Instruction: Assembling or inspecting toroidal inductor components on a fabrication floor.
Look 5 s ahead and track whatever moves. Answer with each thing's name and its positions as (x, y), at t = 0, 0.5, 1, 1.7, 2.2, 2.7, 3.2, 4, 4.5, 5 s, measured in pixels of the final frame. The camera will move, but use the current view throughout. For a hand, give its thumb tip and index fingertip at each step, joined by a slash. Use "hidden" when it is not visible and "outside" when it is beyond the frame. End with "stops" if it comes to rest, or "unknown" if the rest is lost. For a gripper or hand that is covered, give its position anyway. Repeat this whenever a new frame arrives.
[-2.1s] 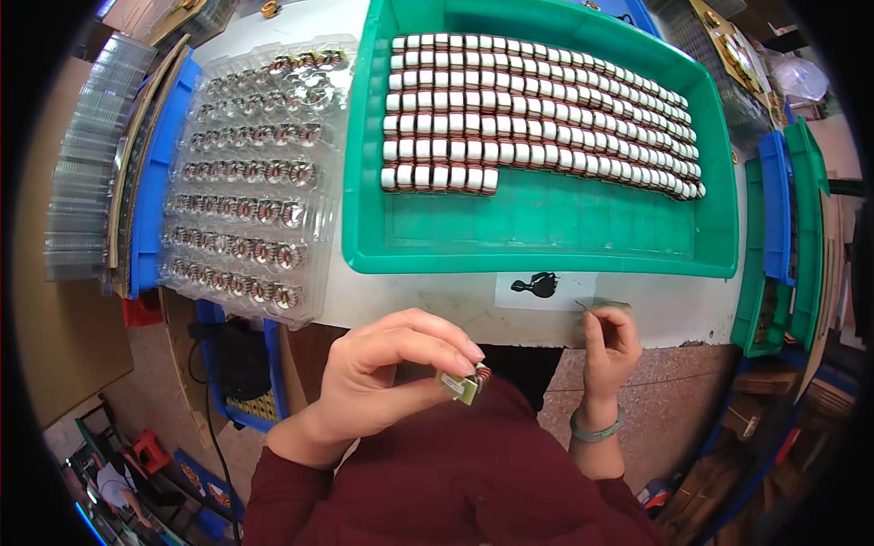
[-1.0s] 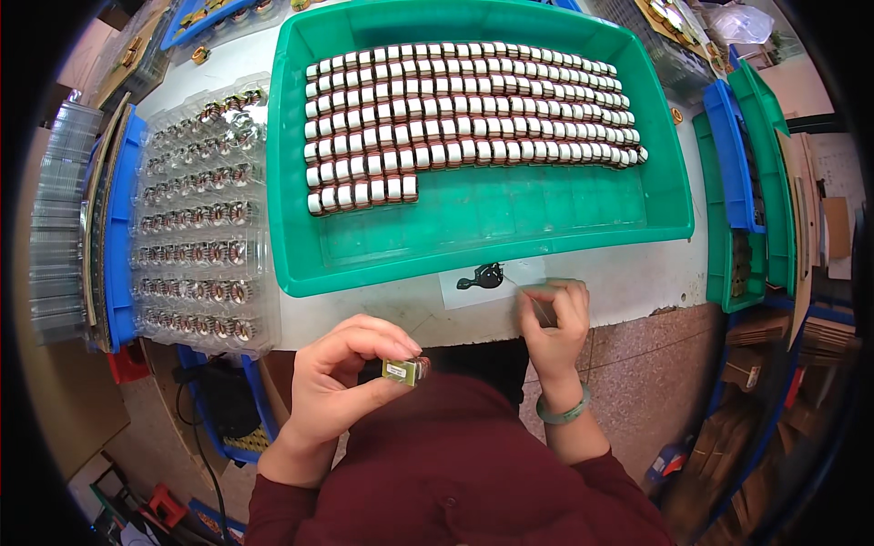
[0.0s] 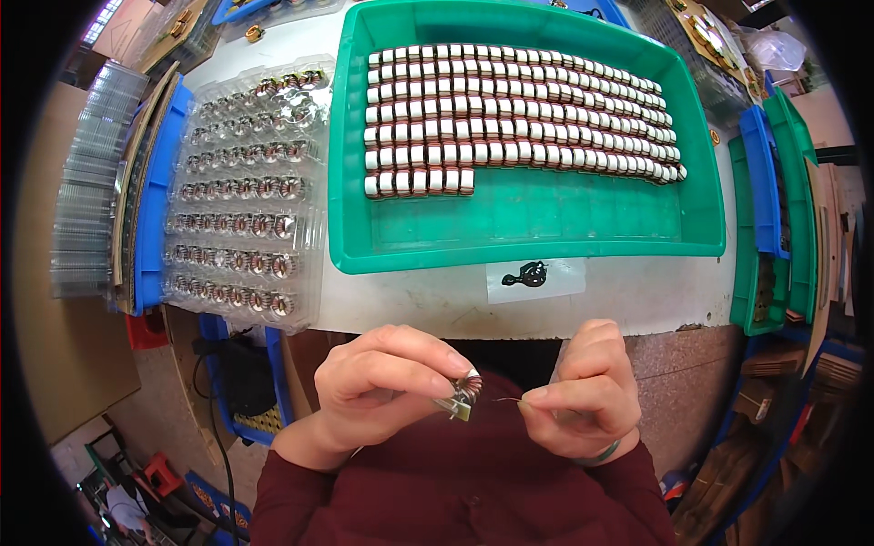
toroidal inductor with white top and green base: (463, 393) (463, 397) (463, 396) (460, 392) (450, 378) (453, 378) (462, 391) stops
thin wire glue applicator: (507, 399) (500, 404) (498, 405) (500, 401) (551, 283) (548, 293) (507, 390) (503, 393) stops
left hand: (454, 397)/(447, 392) (455, 406)/(451, 407) (456, 407)/(451, 407) (454, 400)/(447, 400) (446, 387)/(436, 379) (446, 384)/(438, 376) (451, 394)/(447, 395) (454, 397)/(449, 402) (452, 395)/(446, 395) (452, 393)/(443, 393)
right hand: (516, 394)/(529, 397) (510, 399)/(520, 402) (509, 399)/(515, 403) (517, 390)/(526, 393) (562, 298)/(570, 295) (557, 314)/(565, 310) (517, 386)/(528, 388) (514, 389)/(523, 390) unknown

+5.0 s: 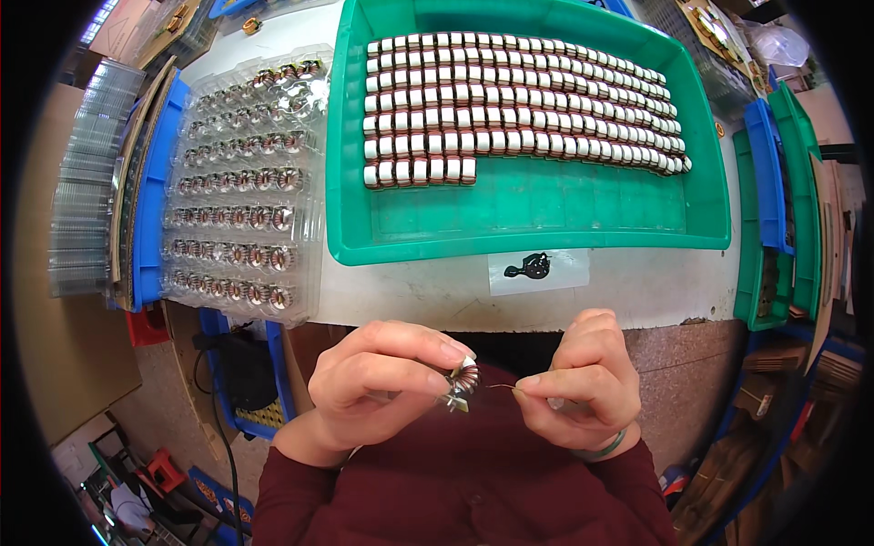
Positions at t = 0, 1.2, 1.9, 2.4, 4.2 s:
thin wire glue applicator: (503, 385) (552, 320) hidden hidden hidden
right hand: (517, 382)/(526, 384) (557, 329)/(569, 322) unknown

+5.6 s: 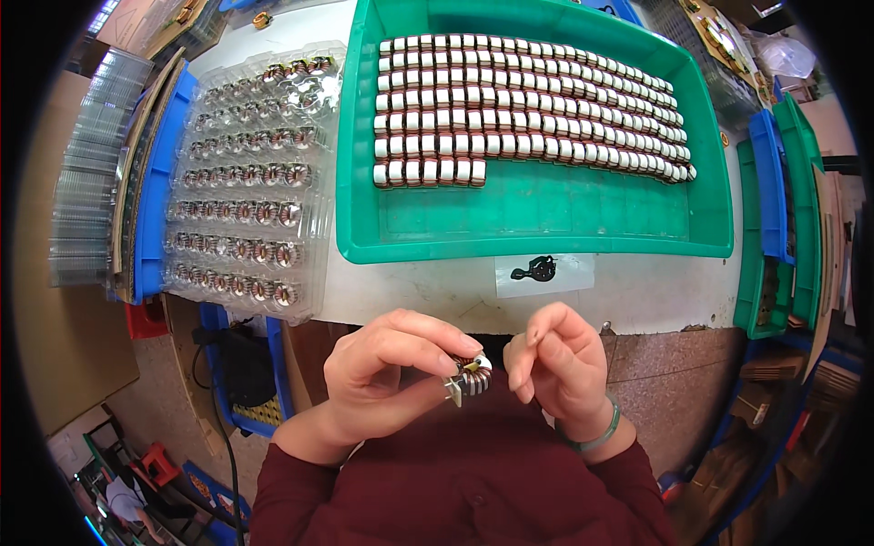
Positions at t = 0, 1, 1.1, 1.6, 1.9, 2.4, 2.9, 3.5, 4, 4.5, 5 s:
toroidal inductor with white top and green base: (470, 377) (463, 377) (457, 367) (483, 374) (487, 375) (496, 373) (500, 376) (496, 391) (494, 346) (236, 99) (244, 78)
thin wire glue applicator: (534, 336) (513, 375) hidden hidden hidden hidden (562, 333) (577, 414) (538, 408) hidden hidden
left hand: (462, 387)/(440, 374) (454, 376)/(444, 372) (454, 372)/(440, 361) (472, 378)/(463, 354) (477, 383)/(471, 352) (480, 396)/(482, 350) (482, 396)/(486, 371) (483, 407)/(480, 395) (474, 352)/(482, 351) (240, 97)/(233, 92) (249, 53)/(252, 54)
right hand: (546, 338)/(533, 319) (524, 385)/(531, 380) (533, 375)/(540, 360) (510, 385)/(525, 339) (491, 390)/(502, 351) (495, 379)/(505, 356) (511, 378)/(506, 346) (497, 401)/(507, 373) (490, 356)/(507, 347) (583, 308)/(604, 300) (620, 287)/(624, 283)

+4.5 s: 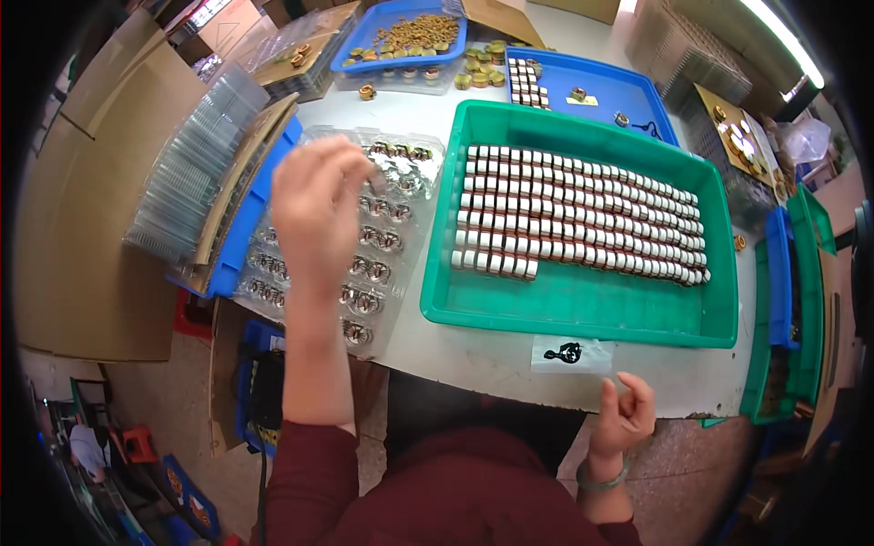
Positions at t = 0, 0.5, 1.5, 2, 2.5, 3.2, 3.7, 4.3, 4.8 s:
toroidal inductor with white top and green base: (374, 179) (354, 147) (363, 148) stops
toroidal inductor with white top and green base: (531, 269) (531, 269) (531, 269) (550, 256) (561, 384) (538, 421) (521, 399) (531, 409) (532, 410)
thin wire glue applicator: hidden hidden hidden hidden hidden (599, 455) (610, 373) (603, 366) (584, 372)
left hand: (369, 174)/(366, 169) (357, 125)/(360, 127) (497, 219)/(506, 209) (523, 282)/(529, 274) (545, 399)/(556, 367) (526, 435)/(535, 406) (513, 413)/(524, 391) (518, 413)/(528, 401) (518, 414)/(528, 402)
right hand: (598, 385)/(615, 379) (634, 375)/(638, 371) (646, 379)/(648, 369) (639, 381)/(641, 372) (576, 397)/(596, 380) (527, 439)/(547, 413) (608, 384)/(609, 379) (598, 383)/(600, 379) (591, 390)/(597, 383)

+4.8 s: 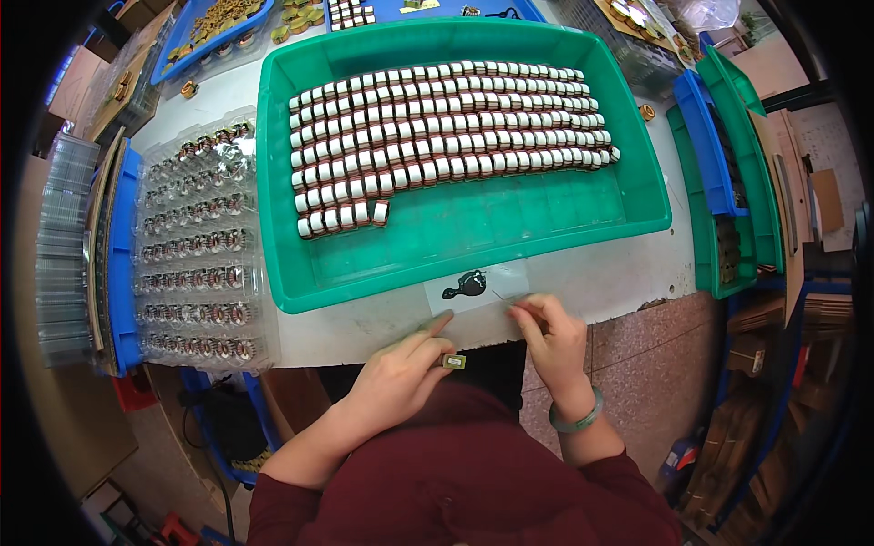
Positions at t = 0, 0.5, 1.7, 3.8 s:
toroidal inductor with white top and green base: (453, 362) (454, 362) (425, 386) hidden
thin wire glue applicator: (501, 299) (494, 296) (476, 388) (457, 416)
left hand: (443, 368)/(447, 353) (444, 368)/(449, 353) (420, 388)/(413, 375) unknown
right hand: (517, 316)/(520, 307) (511, 310)/(513, 305) (484, 385)/(496, 381) (465, 414)/(471, 406)

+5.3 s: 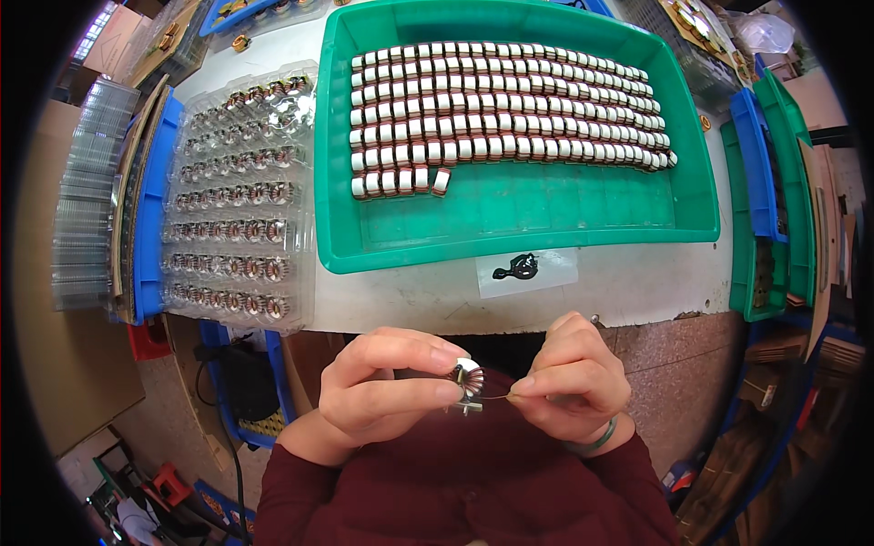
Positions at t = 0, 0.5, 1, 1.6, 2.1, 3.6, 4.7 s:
toroidal inductor with white top and green base: (467, 385) (461, 381) (457, 378) (452, 375) (445, 369) (470, 382) (470, 381)
thin wire glue applicator: (494, 397) hidden hidden (539, 325) (546, 283) (508, 390) hidden

